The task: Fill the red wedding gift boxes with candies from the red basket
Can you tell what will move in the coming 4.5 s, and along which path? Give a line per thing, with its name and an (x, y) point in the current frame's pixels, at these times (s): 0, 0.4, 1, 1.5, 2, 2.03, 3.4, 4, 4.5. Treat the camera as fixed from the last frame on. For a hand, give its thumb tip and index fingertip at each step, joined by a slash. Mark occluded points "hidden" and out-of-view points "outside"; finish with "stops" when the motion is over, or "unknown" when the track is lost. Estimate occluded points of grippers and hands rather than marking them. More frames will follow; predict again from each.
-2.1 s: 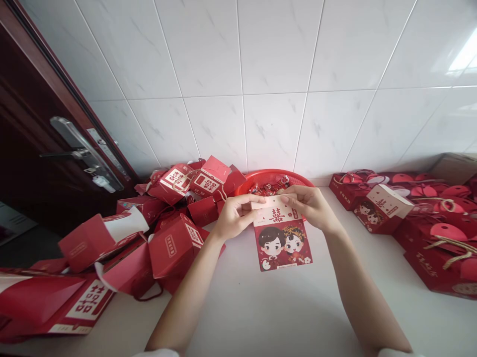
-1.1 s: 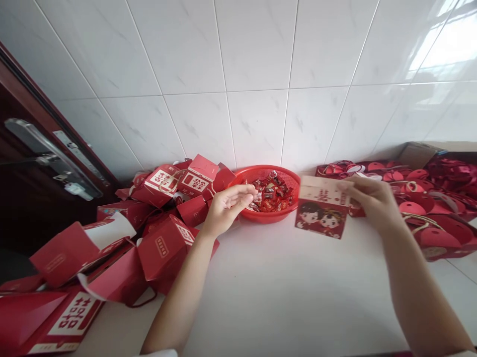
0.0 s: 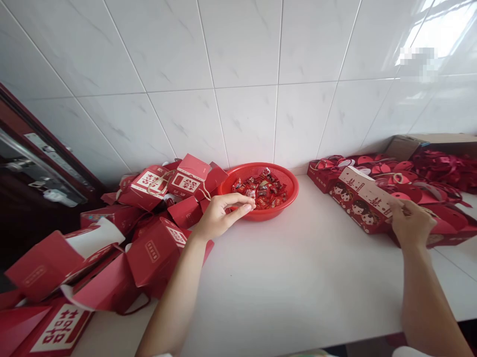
red double-happiness gift box with white interior: (156, 252) (156, 252) (156, 252) (156, 252) (161, 249) (160, 247) (255, 248) (254, 248) (258, 244)
left hand: (254, 206)/(256, 207) (254, 208)/(257, 208) (166, 190)/(168, 185) (152, 197)/(156, 193) (153, 196)/(155, 192) (153, 196)/(154, 191) (240, 259)/(248, 215) (232, 258)/(246, 218) (241, 250)/(251, 218)
right hand: (391, 200)/(394, 204) (382, 200)/(390, 199) (269, 199)/(268, 199) (146, 233)/(167, 223) (174, 217)/(180, 215) (180, 214)/(184, 213) (268, 263)/(262, 243) (273, 261)/(262, 236) (281, 231)/(275, 220)

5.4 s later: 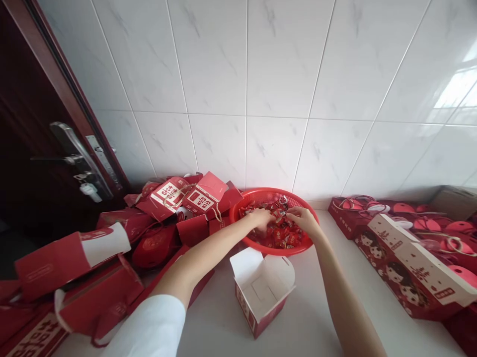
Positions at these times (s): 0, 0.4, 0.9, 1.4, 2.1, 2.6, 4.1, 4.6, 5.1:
handful of small wrapped candies: hidden hidden hidden hidden (298, 210) (301, 208) (309, 208) (302, 210) (304, 212)
left hand: (262, 237)/(274, 227) (262, 224)/(270, 219) (263, 234)/(269, 229) (275, 215)/(284, 215) (280, 226)/(284, 225) (278, 234)/(285, 229) (295, 226)/(297, 225) (293, 202)/(295, 200) (252, 237)/(257, 224)
right hand: (287, 214)/(285, 214) (286, 214)/(285, 214) (285, 214)/(284, 214) (280, 217)/(279, 214) (290, 207)/(291, 206) (298, 203)/(299, 203) (309, 196)/(310, 202) (302, 199)/(300, 204) (301, 199)/(302, 204)

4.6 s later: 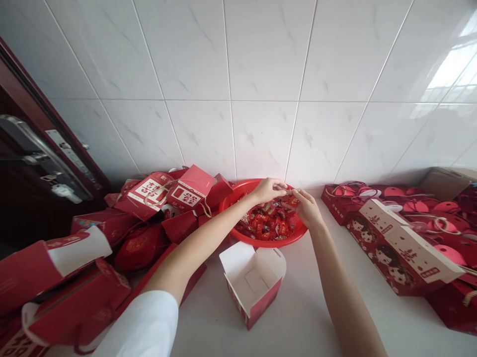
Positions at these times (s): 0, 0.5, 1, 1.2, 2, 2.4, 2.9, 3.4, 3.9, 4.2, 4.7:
left hand: (285, 192)/(287, 190) (244, 230)/(249, 217) (264, 196)/(263, 190) (265, 192)/(264, 191) (265, 198)/(261, 197) (270, 192)/(269, 191) (274, 194)/(267, 192) (252, 198)/(255, 196) (249, 206)/(246, 205) (243, 203)/(249, 203) (243, 202)/(250, 200)
right hand: (293, 189)/(292, 194) (292, 190)/(293, 195) (292, 189)/(295, 194) (292, 189)/(295, 194) (284, 195)/(288, 197) (288, 191)/(290, 192) (292, 190)/(297, 196) stops

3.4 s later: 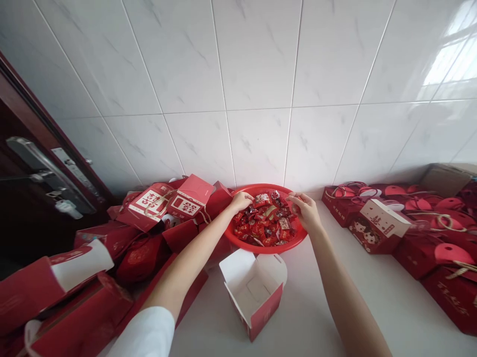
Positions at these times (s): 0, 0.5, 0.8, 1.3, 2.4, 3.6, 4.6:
left hand: (252, 203)/(254, 201) (249, 212)/(246, 210) (243, 208)/(249, 209) (243, 207)/(250, 205) (246, 222)/(250, 215) (259, 221)/(262, 224) (263, 219)/(271, 203)

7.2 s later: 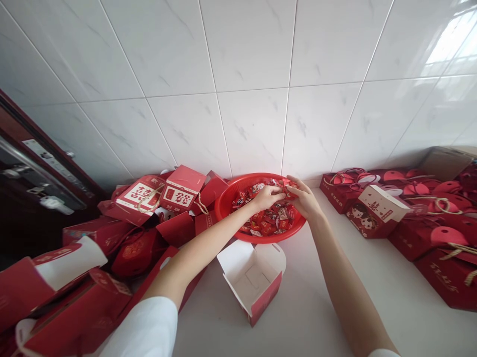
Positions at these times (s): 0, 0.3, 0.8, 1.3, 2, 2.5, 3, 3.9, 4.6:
large red patterned candy packet: hidden hidden hidden hidden hidden (260, 185) (261, 185) (258, 195) (250, 208)
left hand: (288, 194)/(287, 200) (273, 192)/(272, 199) (236, 212)/(245, 209) (244, 208)/(244, 207) (249, 209)/(258, 202) (247, 198)/(258, 190) (251, 200)/(258, 194) (262, 210)/(259, 210) (243, 211)/(238, 209)
right hand: (286, 186)/(286, 177) (285, 189)/(285, 180) (285, 189)/(285, 181) (285, 189)/(285, 181) (285, 188)/(285, 181) (285, 189)/(284, 181) (285, 189)/(285, 182) (288, 189)/(289, 183) (279, 191)/(277, 182)

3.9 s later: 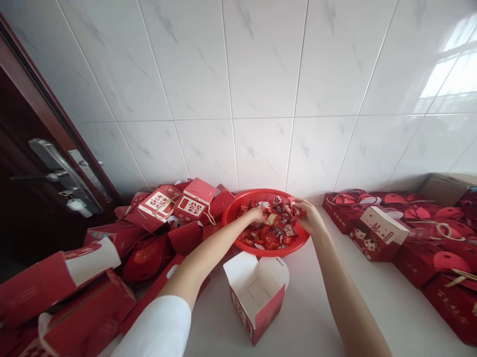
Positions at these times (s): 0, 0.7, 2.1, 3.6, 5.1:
red double-happiness gift box with white interior: (256, 297) (256, 297) (256, 297) (260, 300) (284, 305)
handful of small wrapped candies: (298, 211) (291, 216) (250, 311) hidden hidden
large red patterned candy packet: (264, 209) (258, 220) (241, 239) (257, 293) (257, 293)
left hand: (267, 224)/(264, 224) (251, 223)/(247, 220) (236, 241)/(244, 224) (237, 279)/(238, 277) (265, 282)/(264, 289)
right hand: (293, 205)/(293, 199) (285, 206)/(283, 197) (258, 251)/(253, 250) (258, 273)/(255, 269) (302, 291)/(292, 276)

